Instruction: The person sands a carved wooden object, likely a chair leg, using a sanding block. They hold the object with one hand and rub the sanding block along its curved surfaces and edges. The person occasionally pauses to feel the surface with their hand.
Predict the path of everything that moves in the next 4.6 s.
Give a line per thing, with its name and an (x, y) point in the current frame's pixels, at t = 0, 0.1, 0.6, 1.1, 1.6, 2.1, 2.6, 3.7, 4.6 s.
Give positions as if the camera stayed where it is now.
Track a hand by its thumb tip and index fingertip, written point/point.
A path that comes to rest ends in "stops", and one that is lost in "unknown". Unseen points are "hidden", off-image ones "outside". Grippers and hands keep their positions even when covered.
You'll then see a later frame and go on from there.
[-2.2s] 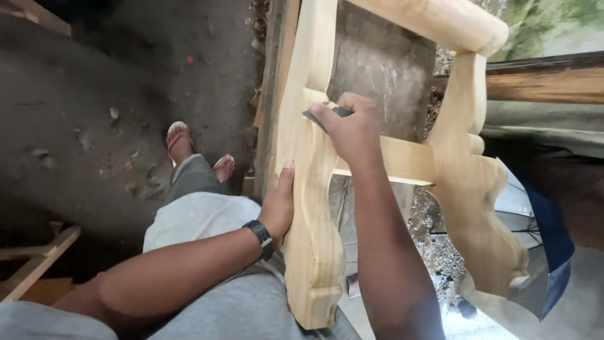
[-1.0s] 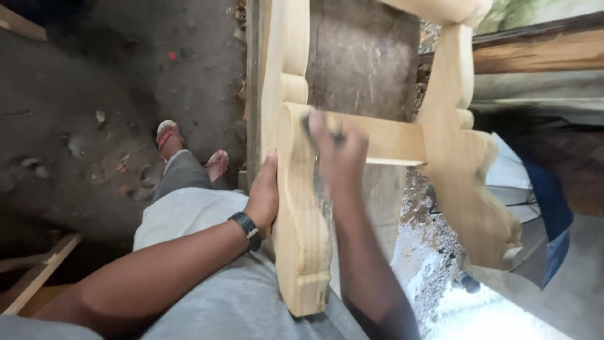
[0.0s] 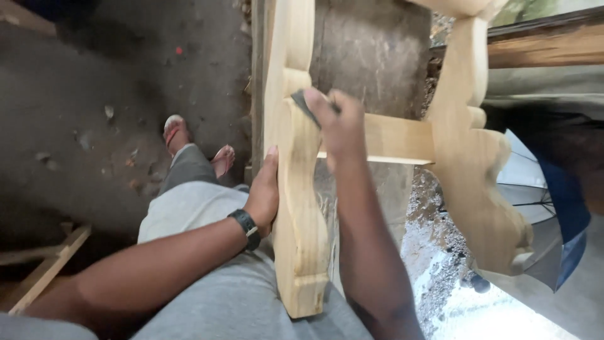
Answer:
dark sanding block: (308, 105) (314, 137) (320, 119) (320, 121) (316, 149) (312, 155) (312, 145) (316, 193) (310, 161)
left hand: (273, 141)/(290, 156) (273, 137)/(295, 155) (279, 140)/(298, 154) (280, 139)/(304, 155) (277, 145)/(289, 149) (279, 140)/(297, 156) (279, 136)/(293, 151) (308, 198)/(295, 180) (295, 164)/(277, 178)
right hand: (308, 91)/(321, 115) (308, 120)/(314, 150) (320, 102)/(334, 121) (314, 108)/(327, 142) (306, 142)/(333, 159) (292, 159)/(326, 167) (291, 141)/(334, 161) (316, 186)/(328, 198) (308, 159)/(329, 178)

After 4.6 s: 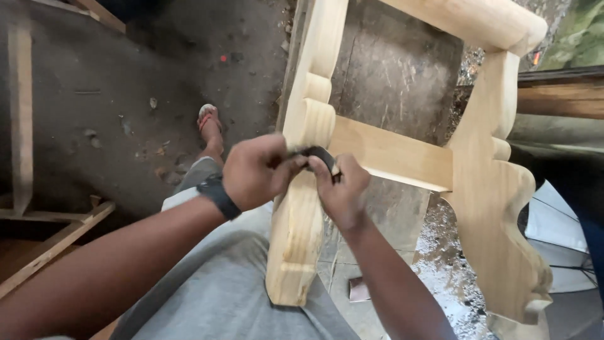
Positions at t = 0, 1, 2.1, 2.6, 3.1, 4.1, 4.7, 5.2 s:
dark sanding block: (318, 158) (318, 148) (313, 156) (316, 138) (316, 154) (314, 146) (317, 145) (443, 90)
left hand: (303, 158)/(283, 169) (306, 150)/(283, 156) (298, 161)/(279, 159) (307, 144)/(286, 144) (304, 162)/(285, 159) (302, 152)/(282, 150) (307, 152)/(287, 153) (279, 57)/(296, 28)
right hand: (316, 156)/(334, 178) (319, 145)/(332, 157) (304, 155)/(319, 174) (316, 140)/(340, 160) (305, 149)/(324, 167) (310, 147)/(335, 165) (316, 148)/(335, 167) (448, 101)/(445, 121)

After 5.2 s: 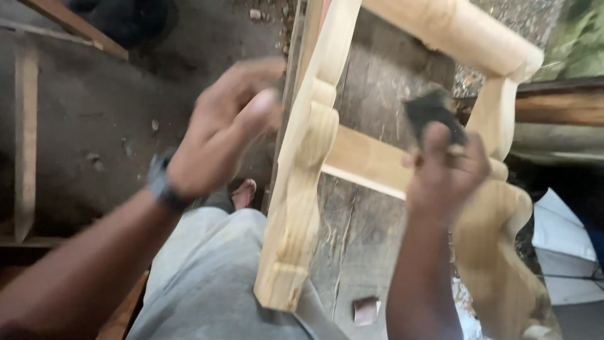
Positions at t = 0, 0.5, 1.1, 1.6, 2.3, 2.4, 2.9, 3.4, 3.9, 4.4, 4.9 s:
dark sanding block: (432, 117) (309, 133) (306, 127) (306, 183) (309, 232) (307, 225) (325, 207) (319, 178) (326, 190) (316, 180) (298, 221)
carved wooden chair frame: (379, 168) (392, 171) (389, 186) (384, 185) (389, 186) (391, 188) (397, 195) (402, 203) (415, 196) (424, 187) (406, 176)
left hand: (270, 99)/(286, 69) (299, 285)/(274, 190) (301, 281)/(275, 192) (301, 285)/(283, 192) (301, 286)/(295, 197) (303, 283)/(294, 194) (302, 284)/(295, 198) (308, 285)/(310, 213) (315, 289)/(317, 204) (323, 287)/(318, 199) (303, 281)/(301, 221)
right hand: (437, 129)/(436, 146) (311, 142)/(342, 168) (310, 138)/(342, 158) (311, 184)/(306, 193) (310, 249)/(316, 267) (315, 240)/(318, 240) (318, 228)/(350, 207) (322, 187)/(321, 209) (325, 202)/(330, 230) (320, 188)/(299, 200) (305, 232)/(330, 255)

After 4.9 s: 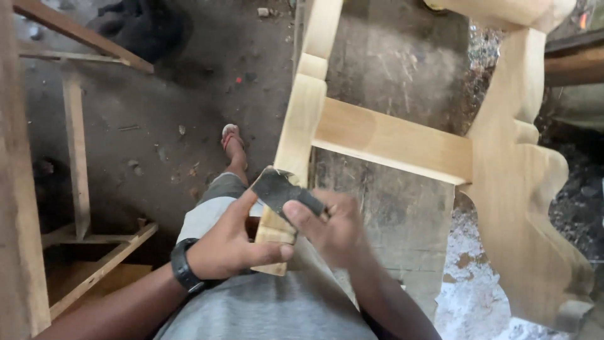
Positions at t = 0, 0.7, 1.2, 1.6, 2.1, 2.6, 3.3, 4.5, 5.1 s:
dark sanding block: (284, 195) (412, 177) (269, 191) (327, 164) hidden hidden hidden hidden hidden
carved wooden chair frame: (394, 141) (375, 145) (382, 123) (388, 137) (388, 131) (386, 128) (387, 133) (387, 138) (387, 142)
left hand: (290, 251)/(291, 196) (262, 239)/(295, 217) (343, 47)/(353, 52) (344, 51)/(349, 40) (336, 47)/(347, 39) (335, 52)/(346, 41) (338, 46)/(346, 38) (339, 52)/(347, 44) (339, 53)/(347, 42)
right hand: (291, 205)/(319, 227) (413, 184)/(431, 171) (261, 220)/(272, 196) (309, 182)/(303, 160) (264, 181)/(276, 160) (265, 205)/(273, 187) (264, 166)/(271, 156) (262, 202)/(279, 180) (258, 208)/(270, 184)

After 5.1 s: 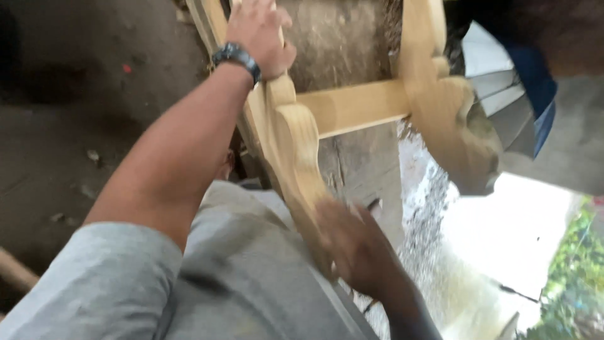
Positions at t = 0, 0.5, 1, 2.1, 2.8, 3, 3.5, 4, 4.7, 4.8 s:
dark sanding block: hidden hidden hidden hidden (329, 221) (335, 218) (400, 253) (384, 257) (351, 241) (350, 232)
carved wooden chair frame: (354, 108) (353, 109) hidden (356, 106) (355, 108) (355, 105) (368, 120) (370, 135) stops
right hand: (321, 232)/(309, 205) (316, 231)/(303, 203) (319, 231)/(312, 209) (319, 228)/(314, 200) (315, 250)/(307, 225) (318, 245)/(313, 219) (419, 240)/(410, 240) (383, 273)/(379, 250) (337, 250)/(349, 244) (334, 242)/(353, 243)

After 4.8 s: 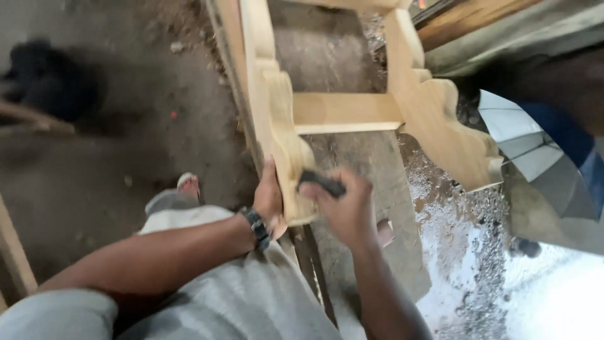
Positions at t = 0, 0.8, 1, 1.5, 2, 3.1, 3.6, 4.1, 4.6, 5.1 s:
dark sanding block: (321, 184) (320, 181) (318, 189) (312, 169) (316, 193) (328, 177) (322, 171) (322, 188) (318, 167) (382, 162)
carved wooden chair frame: (345, 111) (346, 118) (345, 119) (348, 120) (347, 116) (347, 117) (347, 117) (351, 117) (356, 119) (362, 114)
left hand: (275, 153)/(303, 164) (271, 152)/(297, 157) (269, 157)/(293, 161) (270, 154)/(293, 160) (270, 153)/(292, 157) (268, 155)/(294, 162) (269, 154)/(293, 156) (266, 154)/(288, 156) (267, 155)/(290, 158) (276, 156)/(252, 141)
right hand: (303, 191)/(326, 202) (302, 191)/(330, 195) (299, 192)/(326, 196) (289, 177)/(327, 182) (296, 195)/(329, 197) (311, 176)/(335, 192) (304, 172)/(324, 183) (303, 180)/(321, 193) (305, 166)/(321, 176) (379, 151)/(369, 165)

